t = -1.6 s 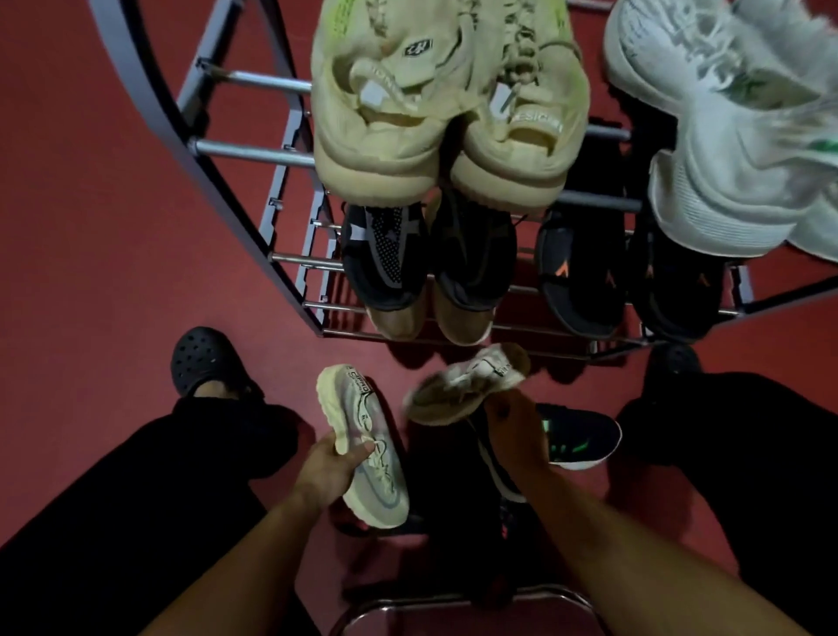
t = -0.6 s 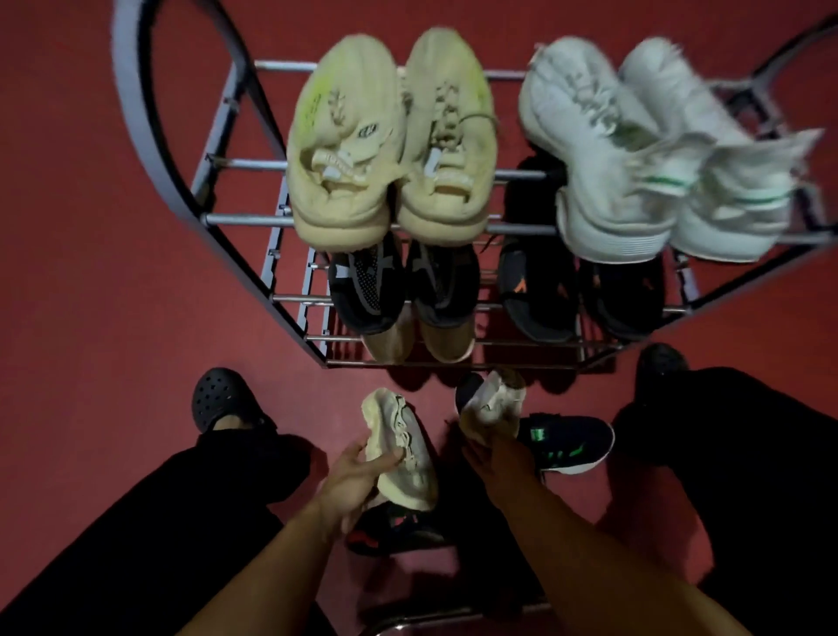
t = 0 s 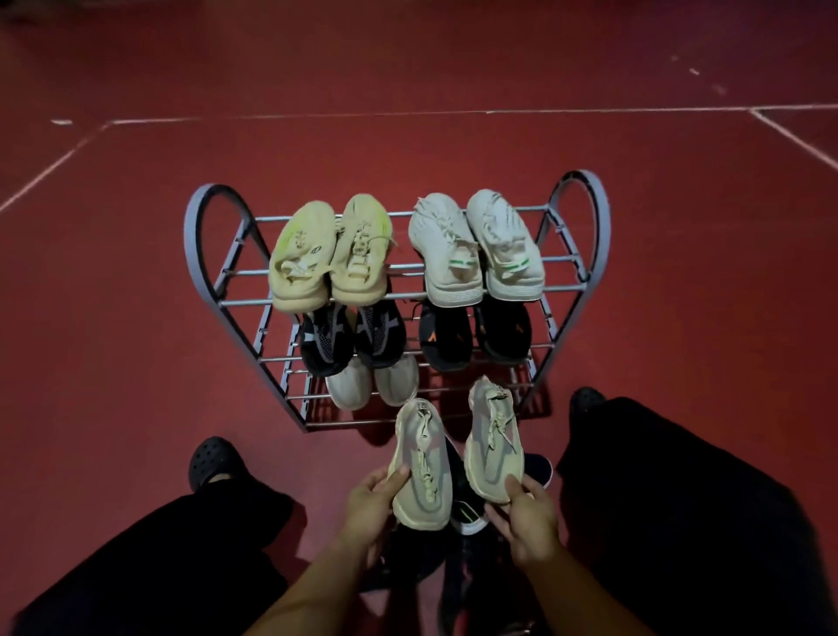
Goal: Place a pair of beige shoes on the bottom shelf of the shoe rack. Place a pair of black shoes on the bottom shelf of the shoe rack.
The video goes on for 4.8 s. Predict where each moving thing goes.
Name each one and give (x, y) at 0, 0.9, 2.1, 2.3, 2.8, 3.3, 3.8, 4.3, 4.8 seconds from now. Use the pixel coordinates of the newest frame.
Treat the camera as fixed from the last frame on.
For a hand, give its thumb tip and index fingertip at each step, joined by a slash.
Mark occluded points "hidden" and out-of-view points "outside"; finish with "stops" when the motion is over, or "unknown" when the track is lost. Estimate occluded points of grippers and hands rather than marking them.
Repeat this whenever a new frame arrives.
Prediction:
beige sneaker with dark markings: (422, 464) (457, 392) hidden hidden hidden (439, 376) stops
beige sneaker with dark markings: (494, 439) (498, 387) (483, 374) stops
black sneaker with green stripes: (463, 496) (463, 496) (463, 496) (463, 496) (440, 520) (418, 505) (425, 500) (419, 481) (428, 504)
left hand: (413, 476)/(410, 475) (441, 387)/(440, 381) (442, 395)/(439, 390) (440, 402)/(436, 400) (393, 471)/(394, 471) (390, 455)/(388, 452) (404, 490)/(383, 441) (397, 479)/(383, 454) (407, 474)/(400, 468)
right hand: (507, 480)/(506, 475) (503, 396)/(500, 393) (489, 388)/(490, 390) (485, 405)/(485, 405) (454, 499)/(462, 494) (424, 449)/(424, 451) (404, 418)/(403, 426) (389, 396)/(387, 395) (414, 490)/(414, 507)

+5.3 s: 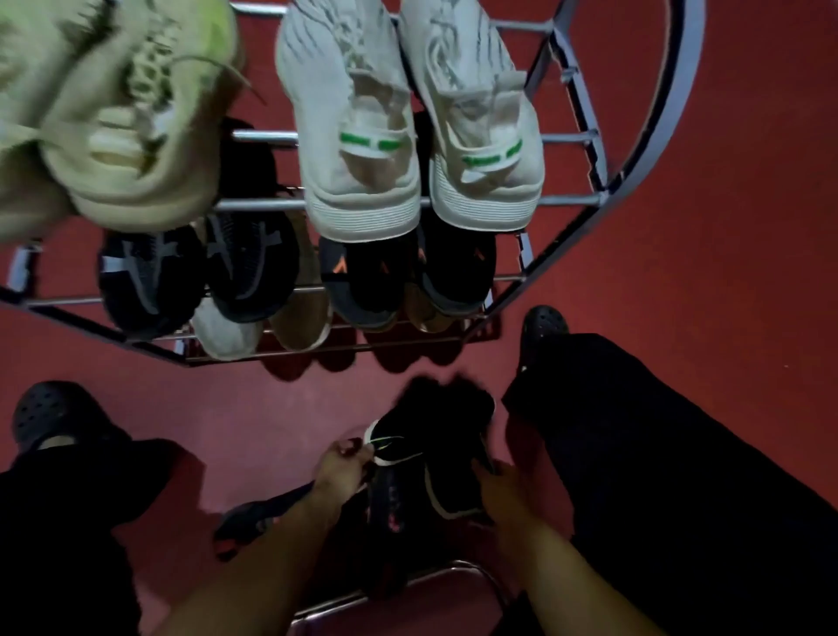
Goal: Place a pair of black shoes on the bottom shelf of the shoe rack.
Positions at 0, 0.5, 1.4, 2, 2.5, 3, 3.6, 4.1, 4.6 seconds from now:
black sneaker with green stripes: (458, 449) (468, 433) (385, 457) (387, 449) (391, 440) (383, 448) (337, 401) (337, 381) (336, 364)
black sneaker with green stripes: (403, 426) (405, 424) (291, 444) (294, 442) (295, 440) (272, 440) (250, 414) (257, 376) (255, 376)
left hand: (371, 448)/(373, 453) (386, 434)/(387, 436) (300, 473)/(298, 496) (319, 446)/(293, 483) (323, 463)/(324, 469) (265, 463)/(272, 473) (228, 425)/(240, 420) (250, 393)/(252, 390) (260, 397)/(255, 398)
right hand: (472, 463)/(472, 461) (482, 449)/(479, 454) (409, 470)/(401, 471) (410, 459)/(413, 454) (415, 452)/(416, 451) (393, 491)/(390, 485) (355, 443)/(358, 429) unknown

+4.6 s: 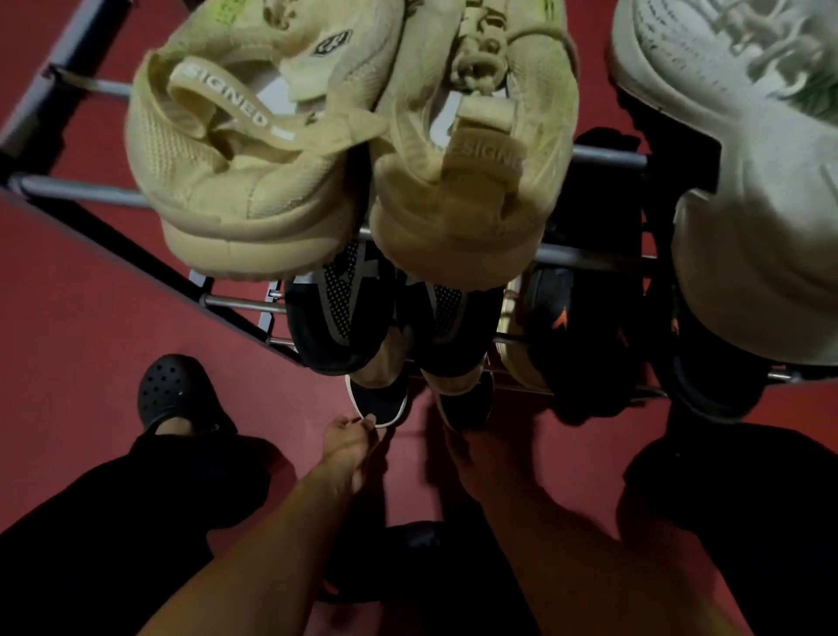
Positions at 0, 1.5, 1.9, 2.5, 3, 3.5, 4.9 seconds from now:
black sneaker with green stripes: (378, 400) (382, 382) stops
black shoe with red tabs: (390, 560) (385, 571) (389, 583) (396, 609) (406, 581) (409, 608) outside
black shoe with red tabs: hidden (502, 598) (508, 604) (517, 613) (512, 607) (516, 613) outside
left hand: (375, 421)/(373, 423) (329, 598)/(329, 578) unknown
right hand: (442, 435)/(462, 442) outside/(495, 620) unknown

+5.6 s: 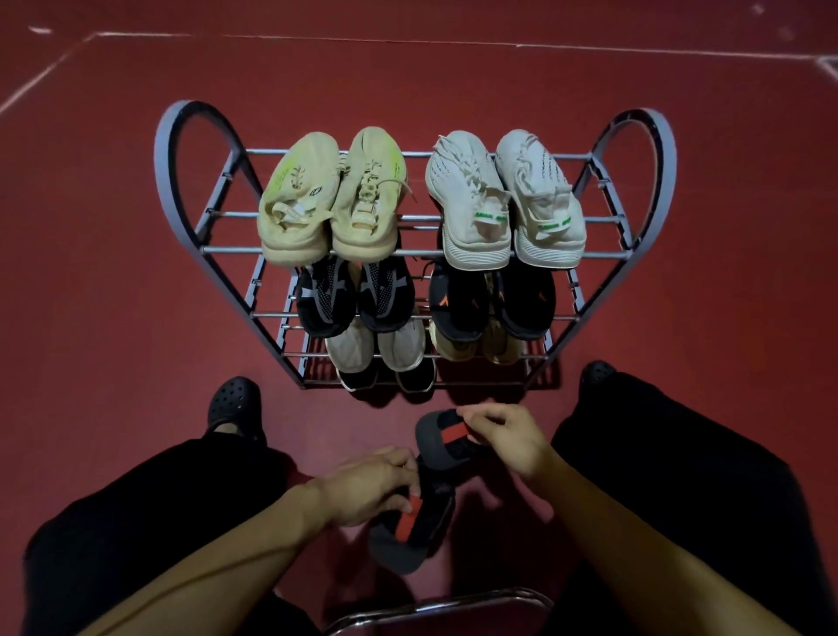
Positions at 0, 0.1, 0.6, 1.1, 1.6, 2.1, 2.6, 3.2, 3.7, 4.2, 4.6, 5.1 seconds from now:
black shoe with red tabs: (411, 523) (414, 523) (434, 531) (450, 511) (454, 511) (456, 476) (485, 472) (497, 474) (462, 467) (451, 482) (451, 482) (456, 455)
black shoe with red tabs: (452, 439) (446, 437) (429, 443) (417, 466) (401, 469) (385, 476) (393, 472) (391, 472) (399, 472) (409, 482) (405, 488) (423, 458)
left hand: (411, 499)/(416, 489) (418, 499)/(424, 492) (447, 502)/(447, 493) (443, 471)/(439, 464) (425, 466)/(412, 454) (397, 455)/(379, 463) (403, 452)/(391, 460) (405, 449)/(398, 459) (412, 452)/(400, 462) (427, 487)/(423, 482) (428, 490)/(429, 483) (438, 482)/(449, 453)
right hand: (468, 417)/(457, 414) (466, 413)/(451, 412) (439, 420)/(420, 453) (440, 406)/(404, 452) (423, 443)/(411, 443) (460, 449)/(454, 440) (489, 449)/(502, 412) (494, 432)/(495, 439) (459, 450)/(452, 426) (446, 511)/(429, 461) (443, 513)/(430, 474) (417, 508)/(439, 460)

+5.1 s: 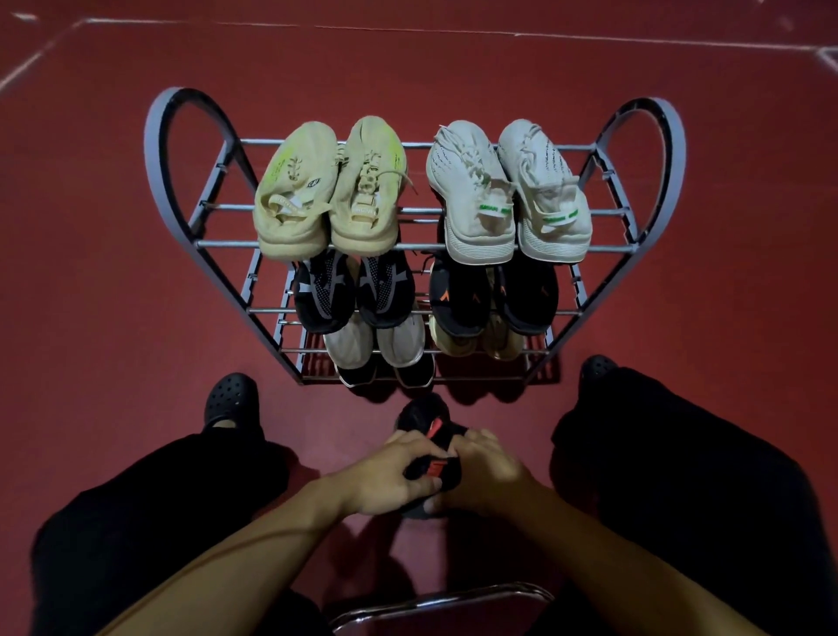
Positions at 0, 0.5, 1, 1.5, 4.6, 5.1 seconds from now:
black shoe with red tabs: (458, 452) (515, 408) (514, 396) (504, 384) hidden (509, 384)
black shoe with red tabs: (426, 455) (468, 424) (469, 403) (463, 390) hidden (473, 381)
left hand: (441, 480)/(451, 450) (428, 454)/(428, 427) (453, 435)/(447, 403) (478, 432)/(471, 405) unknown
right hand: (420, 506)/(441, 457) (469, 475)/(492, 435) (480, 480)/(492, 438) (486, 437)/(485, 413) unknown

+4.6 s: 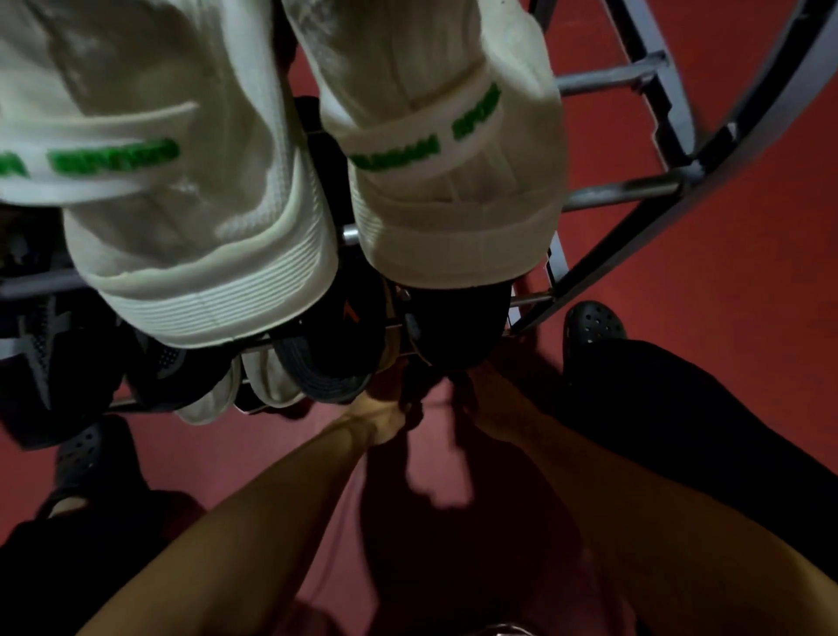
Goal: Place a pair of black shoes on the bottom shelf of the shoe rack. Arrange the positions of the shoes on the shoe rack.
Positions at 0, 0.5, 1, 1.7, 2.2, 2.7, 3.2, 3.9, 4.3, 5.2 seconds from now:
white sneaker with green lettering: (164, 144) (164, 144) (164, 144) (164, 144) (164, 144) (164, 144) (164, 144) (164, 144) (131, 55) (190, 65)
white sneaker with green lettering: (439, 125) (439, 125) (439, 125) (439, 125) (439, 125) (439, 125) (439, 125) (439, 125) (428, 54) (423, 95)

